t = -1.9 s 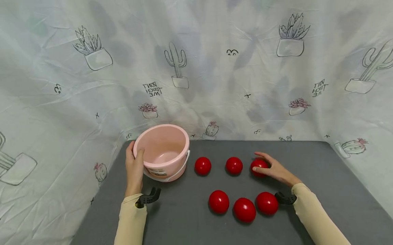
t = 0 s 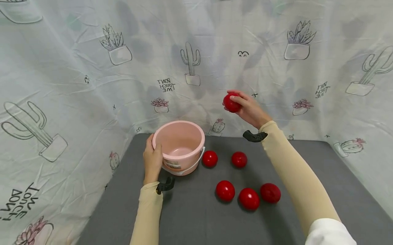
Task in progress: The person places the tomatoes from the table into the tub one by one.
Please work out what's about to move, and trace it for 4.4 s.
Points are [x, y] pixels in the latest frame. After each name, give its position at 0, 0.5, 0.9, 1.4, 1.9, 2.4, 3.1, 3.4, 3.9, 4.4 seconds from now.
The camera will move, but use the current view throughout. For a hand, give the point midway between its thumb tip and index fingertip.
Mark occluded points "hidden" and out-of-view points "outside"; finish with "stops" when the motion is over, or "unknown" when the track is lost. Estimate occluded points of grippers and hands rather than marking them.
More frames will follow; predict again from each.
red tomato: [232, 102] [223, 103] [217, 105] [199, 109] [188, 120] [185, 129] [186, 137] [186, 139] [181, 138] [190, 151]
right hand: [227, 94] [218, 95] [211, 97] [192, 103] [179, 116] [175, 127] [176, 140] [176, 142] [172, 141] [169, 136]

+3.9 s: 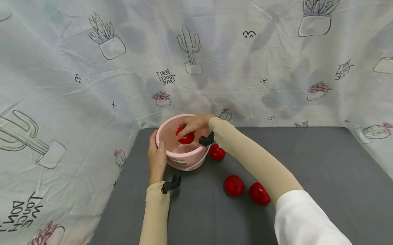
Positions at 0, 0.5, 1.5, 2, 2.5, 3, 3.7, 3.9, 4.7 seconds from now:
red tomato: [185, 134] [196, 145] stops
red tomato: [283, 188] [283, 188] [283, 188] [283, 188] [283, 188] [285, 188] [290, 185] [293, 183] [299, 172]
right hand: [176, 138] [172, 133] [268, 125] [291, 164] [284, 176] [275, 181] [281, 178] [286, 175] [294, 163]

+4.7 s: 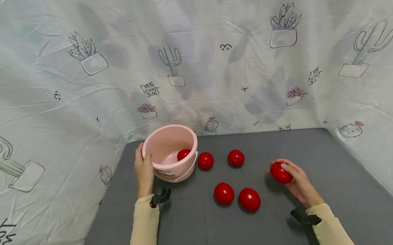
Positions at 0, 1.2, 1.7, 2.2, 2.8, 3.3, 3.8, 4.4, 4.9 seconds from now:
red tomato: [281, 172] [251, 113] [226, 93] [191, 96] [170, 113] [165, 121] [165, 130] [166, 136] [167, 138]
right hand: [277, 165] [246, 105] [218, 84] [183, 89] [161, 107] [156, 116] [154, 128] [155, 137] [156, 141]

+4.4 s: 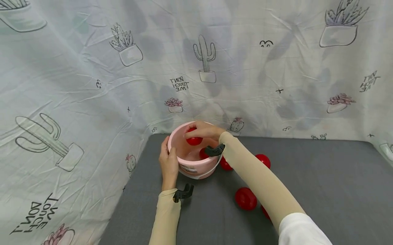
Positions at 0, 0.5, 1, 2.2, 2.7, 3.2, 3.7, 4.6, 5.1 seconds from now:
red tomato: [194, 136] [194, 138] [192, 158] hidden hidden hidden hidden hidden hidden
red tomato: [263, 161] [263, 161] [263, 161] [263, 161] [263, 161] [263, 161] [262, 161] [265, 159] [268, 142]
right hand: [182, 137] [183, 141] [181, 138] [247, 100] [260, 131] [256, 152] [257, 154] [256, 157] [260, 137]

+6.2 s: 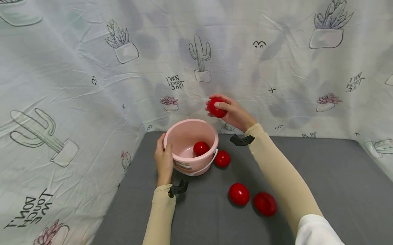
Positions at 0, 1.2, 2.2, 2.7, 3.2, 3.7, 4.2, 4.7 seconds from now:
red tomato: [217, 107] [188, 123] [185, 134] [186, 138] [183, 154] stops
right hand: [209, 101] [178, 121] [174, 136] [174, 141] [173, 139] [176, 123] [221, 136] [259, 176]

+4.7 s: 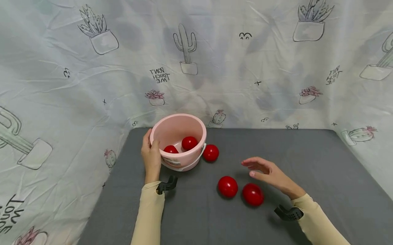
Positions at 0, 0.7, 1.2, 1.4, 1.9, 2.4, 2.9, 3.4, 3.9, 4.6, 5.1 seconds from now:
red tomato: [253, 195] [253, 195] [253, 191] [253, 191] [262, 186] [262, 182] [253, 162] [242, 122] [214, 103] [171, 108] [166, 118]
right hand: [247, 169] [247, 185] [242, 190] [241, 193] [252, 185] [255, 177] [250, 154] [236, 114] [209, 94] [167, 101] [162, 114]

